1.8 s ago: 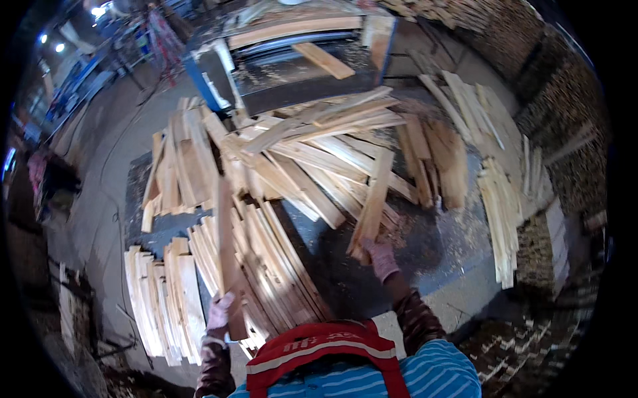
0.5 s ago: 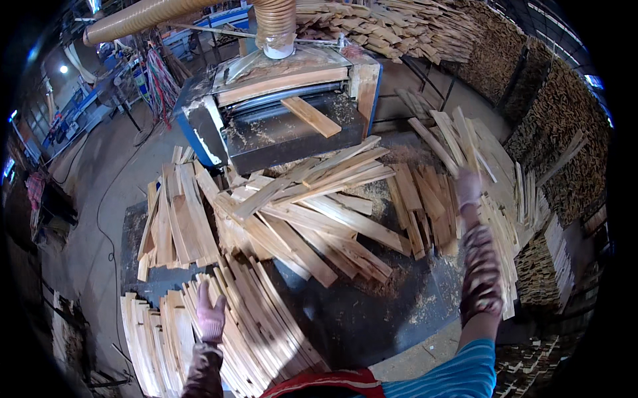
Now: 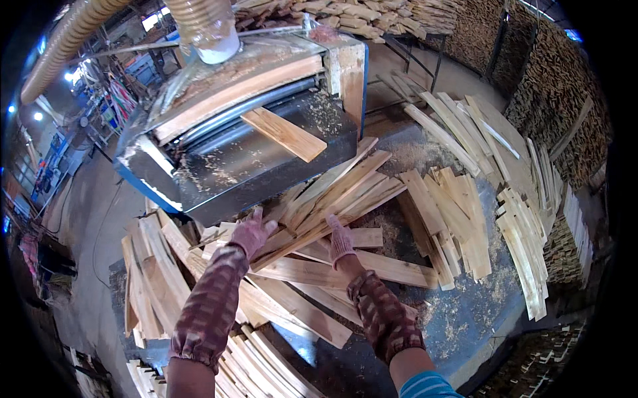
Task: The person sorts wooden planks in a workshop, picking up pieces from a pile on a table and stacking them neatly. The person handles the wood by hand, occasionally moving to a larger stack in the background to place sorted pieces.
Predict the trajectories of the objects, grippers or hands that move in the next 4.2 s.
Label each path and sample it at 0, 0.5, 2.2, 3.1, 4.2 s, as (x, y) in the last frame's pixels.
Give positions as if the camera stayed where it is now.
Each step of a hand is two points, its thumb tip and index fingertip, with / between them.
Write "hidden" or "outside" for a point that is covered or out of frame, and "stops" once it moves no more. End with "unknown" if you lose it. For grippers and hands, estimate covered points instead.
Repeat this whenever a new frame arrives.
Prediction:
small bunch of wooden planks: (324, 204) (337, 205) (395, 287) (386, 281) (386, 281)
knotted wooden plank: hidden hidden (251, 387) (242, 396) hidden
wide pale plank: hidden hidden (368, 329) (261, 375) (283, 375)
left hand: (275, 226)/(259, 211) (304, 222)/(293, 204) outside/(262, 389) outside/(248, 397) (289, 397)/(286, 372)
right hand: (330, 214)/(330, 216) (338, 217)/(325, 217) (385, 384)/(378, 373) outside (353, 371)/(362, 357)

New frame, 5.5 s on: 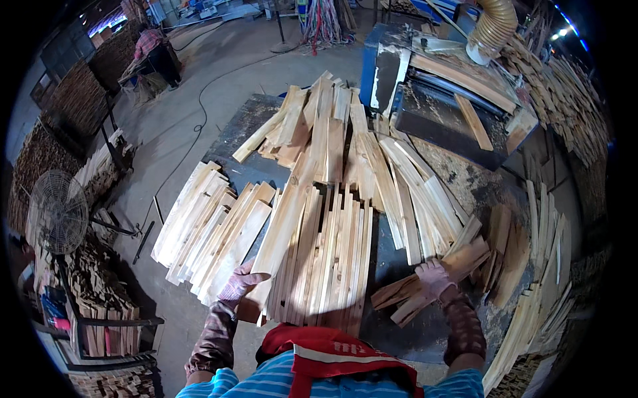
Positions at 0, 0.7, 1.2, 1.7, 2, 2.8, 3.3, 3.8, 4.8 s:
small bunch of wooden planks: (434, 277) (456, 261) stops
tan wooden plank: hidden (329, 210) (280, 143) (293, 91) stops
wide mottled plank: hidden hidden (364, 141) (364, 142) (361, 149) (367, 177) (320, 208) (308, 224) (289, 208)
wide yellowish plank: hidden (391, 188) (391, 188) (396, 173) (399, 181) (412, 203) (405, 234) (391, 251) (344, 216)
left hand: (263, 277)/(265, 259) (290, 263)/(278, 239) (301, 146)/(296, 146) (372, 195)/(364, 183) (375, 202)/(365, 184) (335, 235)/(337, 228) (306, 258)/(321, 256) (303, 276)/(313, 274) (273, 253)/(269, 261)
right hand: (421, 279)/(420, 270) (336, 228)/(352, 226) (386, 237)/(394, 220) (401, 230)/(405, 223) (409, 232)/(408, 232) (408, 261)/(385, 256) (393, 284)/(377, 285) (390, 303)/(372, 305) (358, 281)/(363, 284)

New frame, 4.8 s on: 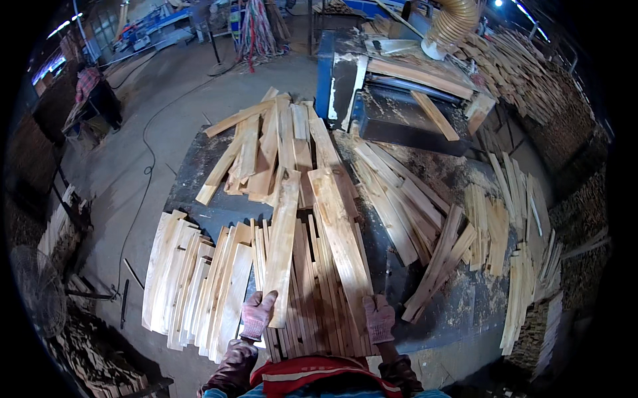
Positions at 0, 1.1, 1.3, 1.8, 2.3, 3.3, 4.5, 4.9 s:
tan wooden plank: (243, 115) (243, 115) (243, 115) (256, 108) (244, 121) (248, 132) (220, 134) (220, 134)
loose pile of wide planks: (271, 151) (271, 151) (271, 151) (271, 151) (280, 147) (281, 157) (251, 143) (259, 145)
left hand: (275, 295)/(272, 304) (216, 230)/(205, 217) (218, 156)/(208, 139) (227, 138)/(223, 127) (241, 148)/(229, 144) (239, 166)/(227, 161) (197, 215)/(189, 201) (260, 318)/(250, 310)
right hand: (367, 298)/(370, 299) (326, 182)/(338, 170) (337, 181)/(352, 167) (340, 192)/(353, 171) (327, 171)/(340, 157) (322, 180)/(332, 168) (272, 154)/(294, 154) (360, 214)/(360, 215)

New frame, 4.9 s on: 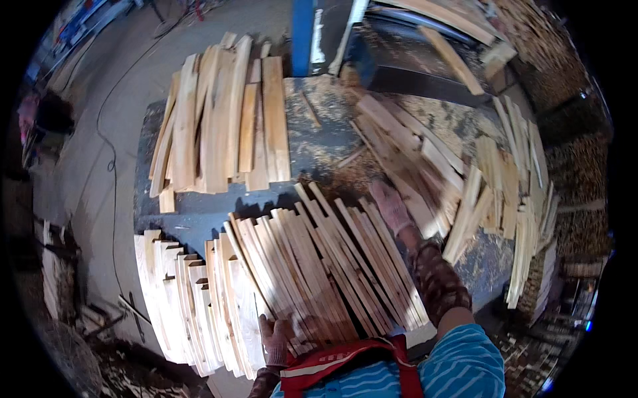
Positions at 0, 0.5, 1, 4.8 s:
large bundle of edge-stacked planks: (321, 269) (309, 264) (325, 261) (527, 324)
left hand: (278, 321)/(264, 312) (249, 298)/(249, 284) (268, 292)/(278, 280) unknown
right hand: (371, 188)/(369, 185) (366, 264)/(373, 241) (393, 262)/(389, 253) (488, 397)/(502, 384)

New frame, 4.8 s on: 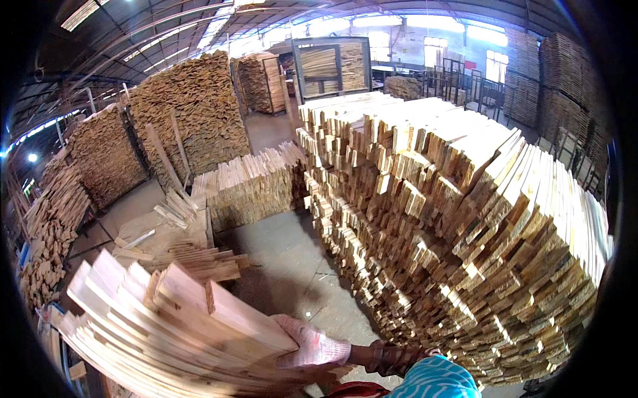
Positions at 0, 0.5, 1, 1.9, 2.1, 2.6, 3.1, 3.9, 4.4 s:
large bundle of edge-stacked planks: (174, 333) (248, 158) (332, 69) (369, 112) (369, 112) (369, 112) (360, 105) (369, 100) hidden
plank with dark knots: hidden hidden hidden (423, 81) (361, 75) (302, 74) (346, 104) hidden hidden
right hand: (278, 363)/(265, 325) (293, 203)/(313, 177) (367, 64)/(370, 75) (421, 42)/(419, 44) (350, 37)/(359, 35) (321, 62)/(337, 60) (340, 129)/(352, 108) (360, 123)/(375, 104) (344, 221)/(354, 223)

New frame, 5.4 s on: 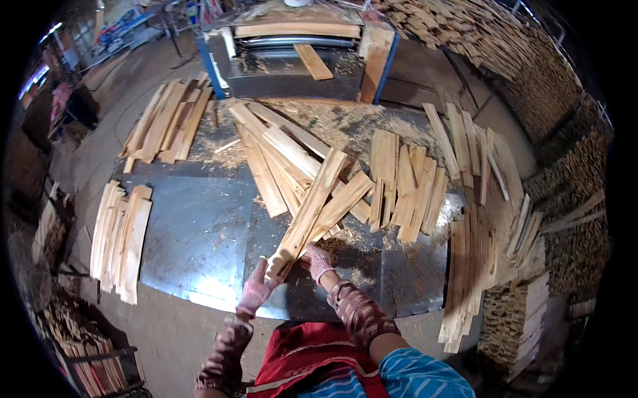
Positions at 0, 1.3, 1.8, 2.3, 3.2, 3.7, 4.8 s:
narrow wooden plank: (337, 209) (432, 264) (441, 270) (443, 260) hidden hidden hidden
dark-streaked plank: (307, 214) (310, 184) (305, 182) (226, 229) (230, 223) hidden hidden
smooth wooden plank: (314, 174) (314, 174) (314, 174) (314, 174) (267, 187) (234, 220) (230, 196)
light wooden plank: hidden hidden hidden hidden (290, 176) (294, 168) (218, 207)
left hand: (282, 280)/(266, 261) (294, 215)/(299, 211) (281, 220)/(285, 222) (223, 256)/(226, 262) (278, 215)/(269, 205) (237, 231)/(247, 234) (221, 223)/(227, 222)
right hand: (308, 243)/(306, 246) (423, 288)/(426, 290) (432, 304)/(436, 302) (402, 249)/(406, 236) (272, 244)/(279, 225) (291, 191)/(293, 184) (263, 221)/(274, 197)

